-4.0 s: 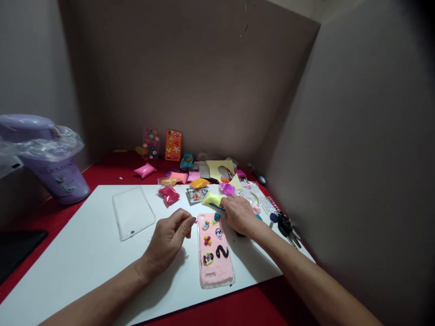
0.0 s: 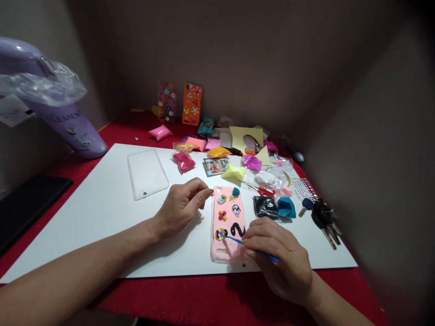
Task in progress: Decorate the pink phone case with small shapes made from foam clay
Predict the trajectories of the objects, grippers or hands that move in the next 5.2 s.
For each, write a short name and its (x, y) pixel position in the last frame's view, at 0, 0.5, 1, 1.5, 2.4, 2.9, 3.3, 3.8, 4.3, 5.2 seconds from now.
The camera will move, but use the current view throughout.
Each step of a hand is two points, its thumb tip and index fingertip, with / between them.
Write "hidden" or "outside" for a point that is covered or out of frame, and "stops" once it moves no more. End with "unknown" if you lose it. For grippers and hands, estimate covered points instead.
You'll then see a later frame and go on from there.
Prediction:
blue sculpting tool: (251, 248) (254, 247) (267, 197) (243, 190) stops
small piece of purple clay: (212, 193) (213, 193) (212, 195) (216, 200) (218, 205) (217, 206) (220, 205) (236, 208) (232, 203) (231, 211)
left hand: (211, 190)/(208, 201) (210, 191)/(207, 202) (209, 191)/(209, 199) (214, 196)/(212, 207) (220, 202)/(212, 213) (221, 202)/(213, 210) (224, 203)/(221, 204) (241, 210)/(240, 210) (230, 202)/(229, 208) (235, 207)/(225, 221)
right hand: (252, 250)/(243, 248) (255, 249)/(245, 248) (271, 206)/(265, 198) (249, 195)/(243, 188) (226, 203)/(220, 210) (231, 198)/(229, 208) (242, 200)/(239, 210) (239, 203)/(238, 216) (238, 200)/(237, 212) (239, 216)/(232, 216)

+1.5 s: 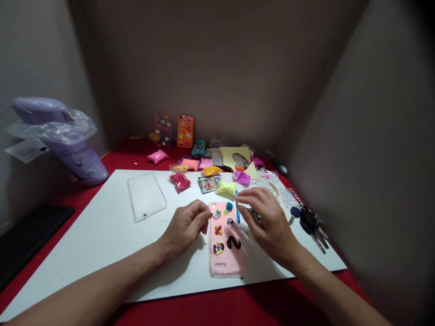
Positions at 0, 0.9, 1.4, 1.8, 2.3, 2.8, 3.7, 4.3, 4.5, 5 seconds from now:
small piece of purple clay: (211, 216) (213, 219) (212, 221) (215, 219) (227, 220) (225, 216) (224, 223) (225, 224) (225, 221) (216, 211)
left hand: (210, 211)/(208, 222) (214, 216)/(209, 228) (215, 216)/(209, 225) (217, 217)/(216, 218) (231, 221)/(231, 221) (223, 215)/(223, 221) (227, 219)/(220, 234) (227, 222)/(222, 228) (228, 219)/(220, 224) (221, 209)/(215, 213)
right hand: (239, 208)/(234, 202) (220, 216)/(215, 223) (223, 212)/(222, 221) (232, 213)/(231, 222) (230, 215)/(230, 227) (229, 213)/(229, 224) (232, 227)/(225, 227) (241, 228)/(237, 232) (243, 228)/(239, 238) (240, 225)/(235, 228)

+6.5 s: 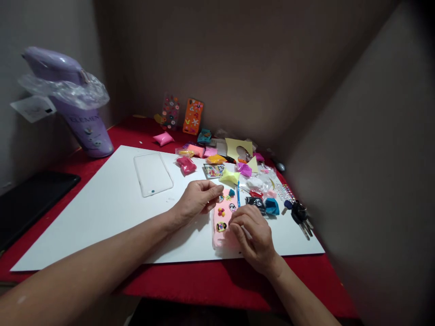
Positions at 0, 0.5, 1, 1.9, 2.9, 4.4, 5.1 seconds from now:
small piece of purple clay: (223, 187) (223, 190) (224, 190) (224, 191) (223, 191) (232, 202) (238, 211)
left hand: (228, 186)/(219, 197) (227, 188)/(217, 195) (227, 188)/(218, 197) (229, 188)/(217, 198) (228, 189)/(218, 197) (236, 200)/(225, 207) (243, 208)/(226, 227)
right hand: (235, 225)/(232, 230) (231, 225)/(228, 226) (233, 223)/(231, 226) (231, 225)/(227, 225) (230, 225)/(229, 230) (242, 219)/(238, 214) (238, 219)/(236, 218)

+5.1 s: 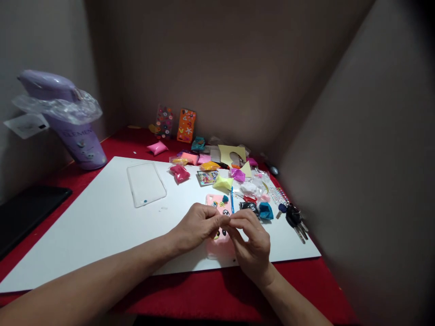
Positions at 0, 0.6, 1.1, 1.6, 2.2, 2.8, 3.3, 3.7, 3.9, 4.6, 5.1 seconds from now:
small piece of purple clay: (229, 218) (212, 192) (211, 191) (211, 191) (211, 204) (228, 215) (229, 218) (231, 217) (231, 219) stops
left hand: (233, 215)/(217, 235) (215, 189)/(213, 201) (214, 188)/(212, 199) (214, 188)/(212, 199) (215, 204)/(215, 199) (229, 213)/(226, 215) (232, 216)/(228, 212) (233, 217)/(228, 218) (234, 217)/(225, 230) (234, 217)/(228, 230) (235, 219)/(228, 226)
right hand: (229, 225)/(227, 225) (228, 229)/(225, 229) (223, 234)/(218, 235) (222, 234)/(215, 233) (237, 224)/(233, 224) (240, 226)/(235, 218) (235, 227)/(231, 222) (235, 225)/(231, 223) (236, 224)/(233, 221) (237, 224)/(233, 222) (241, 225)/(238, 227)

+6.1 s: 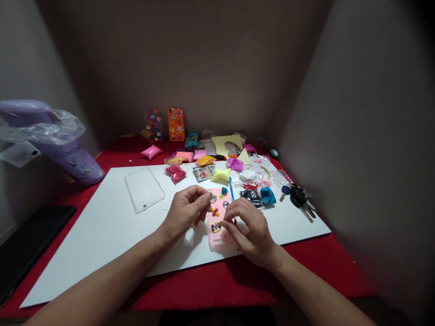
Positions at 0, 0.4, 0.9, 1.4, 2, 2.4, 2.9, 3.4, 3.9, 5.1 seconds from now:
small piece of purple clay: (211, 195) (213, 195) (213, 196) (213, 197) (212, 197) (213, 197) (213, 197) (217, 204) (224, 212) (224, 213)
left hand: (214, 193)/(209, 202) (215, 194)/(210, 204) (215, 195)/(210, 204) (215, 195)/(210, 204) (215, 195)/(210, 204) (215, 196)/(210, 205) (216, 196)/(211, 205) (220, 203)/(215, 214) (225, 212)/(221, 223) (225, 210)/(220, 226)
right hand: (226, 220)/(227, 224) (227, 222)/(226, 226) (227, 223)/(226, 228) (225, 226)/(220, 225) (222, 227)/(221, 228) (222, 225)/(216, 227) (225, 223)/(221, 225) (227, 221)/(222, 215) stops

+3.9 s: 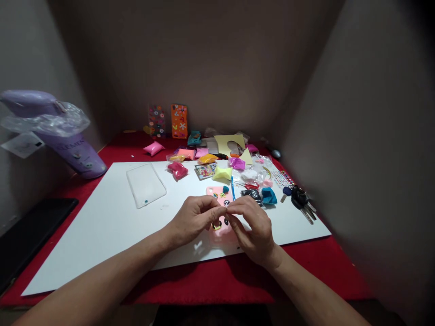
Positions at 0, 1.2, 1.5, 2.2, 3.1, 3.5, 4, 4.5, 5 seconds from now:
bag of purple foam clay: (237, 163) (237, 163) (237, 163) (237, 163) (234, 161) (240, 157) (249, 193) (255, 202) (256, 198)
small piece of purple clay: (226, 209) (226, 210) (226, 212) (227, 208) (212, 192) (216, 191) (251, 198) hidden hidden
left hand: (227, 209)/(223, 220) (228, 207)/(222, 223) (228, 212)/(223, 221) (229, 204)/(222, 220) (216, 186)/(216, 198) (219, 188)/(214, 196) (256, 197)/(251, 200) (256, 201)/(247, 208) (255, 200)/(262, 198)
right hand: (230, 216)/(226, 213) (230, 215)/(224, 214) (235, 216)/(227, 214) (231, 216)/(227, 212) (236, 165)/(233, 159) (243, 159)/(236, 157) (250, 195)/(243, 187) (255, 203)/(249, 193) (253, 200)/(249, 189)

